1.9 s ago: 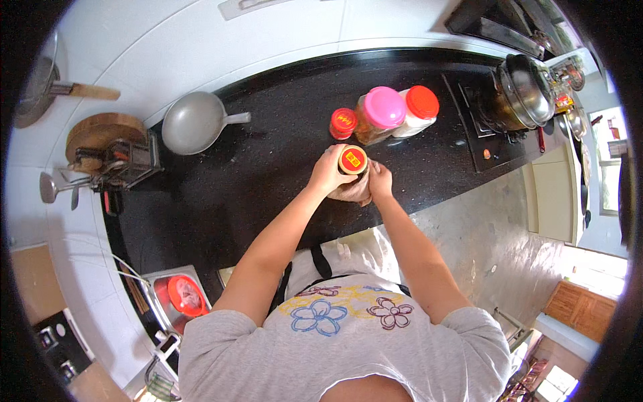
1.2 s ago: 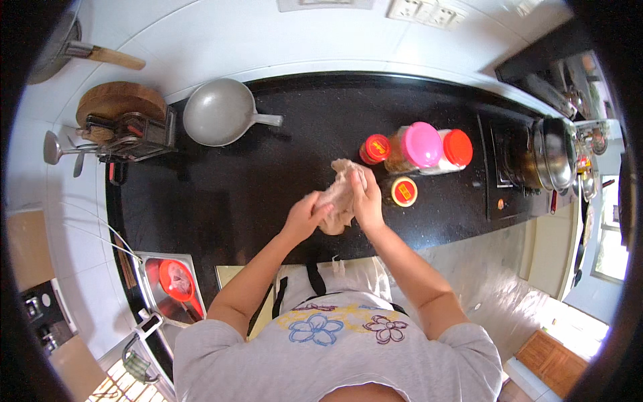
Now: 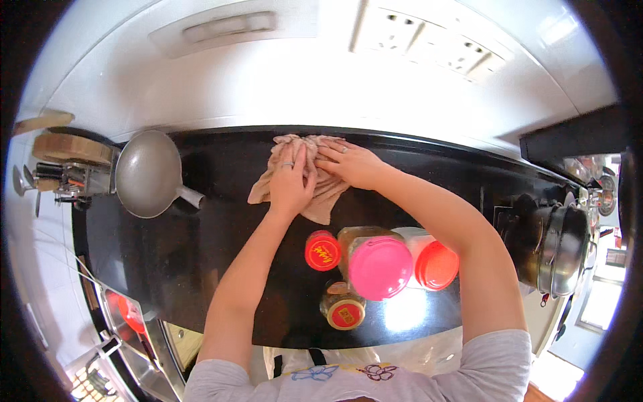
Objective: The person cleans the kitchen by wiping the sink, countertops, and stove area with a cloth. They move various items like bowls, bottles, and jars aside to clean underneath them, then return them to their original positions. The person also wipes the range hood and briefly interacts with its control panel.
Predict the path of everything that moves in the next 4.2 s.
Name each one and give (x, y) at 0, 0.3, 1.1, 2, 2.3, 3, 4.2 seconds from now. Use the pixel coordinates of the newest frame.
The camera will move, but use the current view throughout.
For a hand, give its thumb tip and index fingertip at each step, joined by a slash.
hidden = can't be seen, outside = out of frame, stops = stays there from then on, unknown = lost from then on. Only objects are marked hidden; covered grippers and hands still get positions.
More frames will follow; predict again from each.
beige cleaning cloth: (304, 177) (365, 174) (468, 208) (445, 308) (446, 331) stops
large jar with pink lid: (374, 262) (374, 262) (374, 262) (374, 262) (385, 252) (298, 177) (243, 151)
white jar with red lid: (429, 260) (429, 260) (429, 260) (429, 260) (425, 255) (372, 178) (310, 163)
left hand: (312, 171)/(302, 144) (356, 185)/(361, 149) (445, 203)/(461, 195) (413, 297)/(442, 284) (380, 270)/(408, 235) (302, 197)/(321, 148) (314, 271)/(343, 248)
right hand: (330, 171)/(312, 158) (385, 177)/(369, 166) (450, 216)/(459, 201) (430, 294)/(454, 279) (413, 264)/(452, 231) (364, 186)/(401, 144) (334, 314)/(357, 285)

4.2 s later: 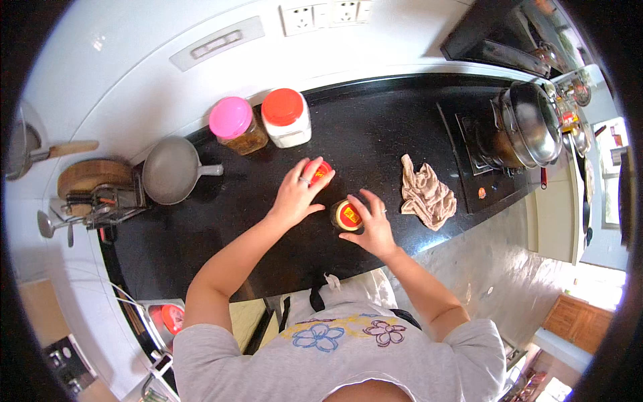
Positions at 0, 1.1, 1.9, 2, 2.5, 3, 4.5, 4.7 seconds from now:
beige cleaning cloth: (427, 194) (430, 186) (430, 142) (426, 121) (451, 173) (454, 207) hidden hidden
glass jar with red and gold lid: (348, 215) (356, 106) stops
small jar with red lid: (320, 174) (324, 97) stops
left hand: (317, 201)/(330, 169) (393, 176)/(401, 160) (403, 135)/(410, 119) (401, 109)/(406, 95) (422, 189)/(427, 164) (429, 219)/(437, 201) unknown
right hand: (345, 231)/(351, 194) (426, 188)/(438, 172) (406, 150)/(422, 139) (406, 122)/(421, 112) (424, 191)/(437, 181) (429, 221)/(444, 217) unknown

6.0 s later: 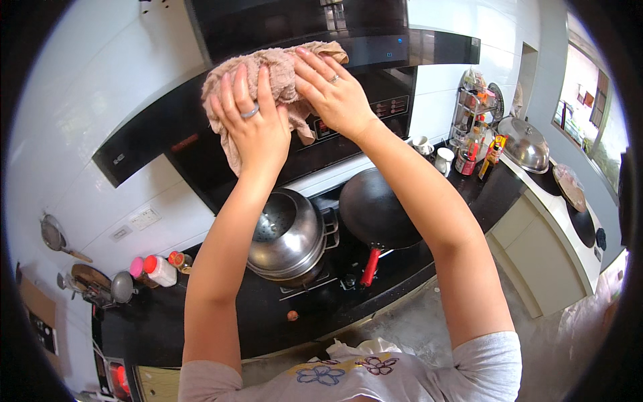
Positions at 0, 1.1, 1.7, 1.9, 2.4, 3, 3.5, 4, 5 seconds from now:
beige cleaning cloth: (273, 90) (455, 60) (305, 75) (237, 96) (159, 155) (257, 317) (277, 324) stops
left hand: (282, 106)/(267, 69) (470, 67)/(473, 51) (286, 93)/(300, 60) (234, 120)/(236, 82) (158, 175)/(144, 148) (254, 322)/(244, 311) (268, 320)/(255, 311) (353, 279)/(323, 258) (320, 312)/(334, 299)
right hand: (306, 94)/(293, 76) (465, 76)/(470, 73) (323, 98)/(318, 80) (267, 113)/(262, 97) (180, 166)/(172, 151) (267, 318)/(260, 310) (317, 308)/(313, 299) (375, 102)/(387, 59) (381, 93)/(389, 53)

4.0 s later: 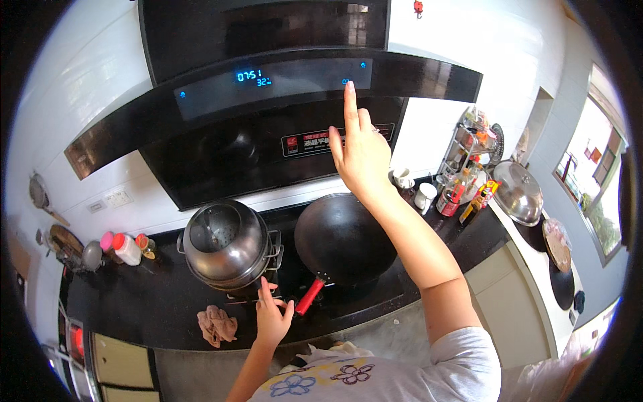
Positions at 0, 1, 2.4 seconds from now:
left hand: (290, 303)/(261, 277) (257, 326)/(272, 316) (270, 327)/(251, 317)
right hand: (333, 131)/(353, 85) (340, 123)/(356, 77) (354, 120)/(373, 72)

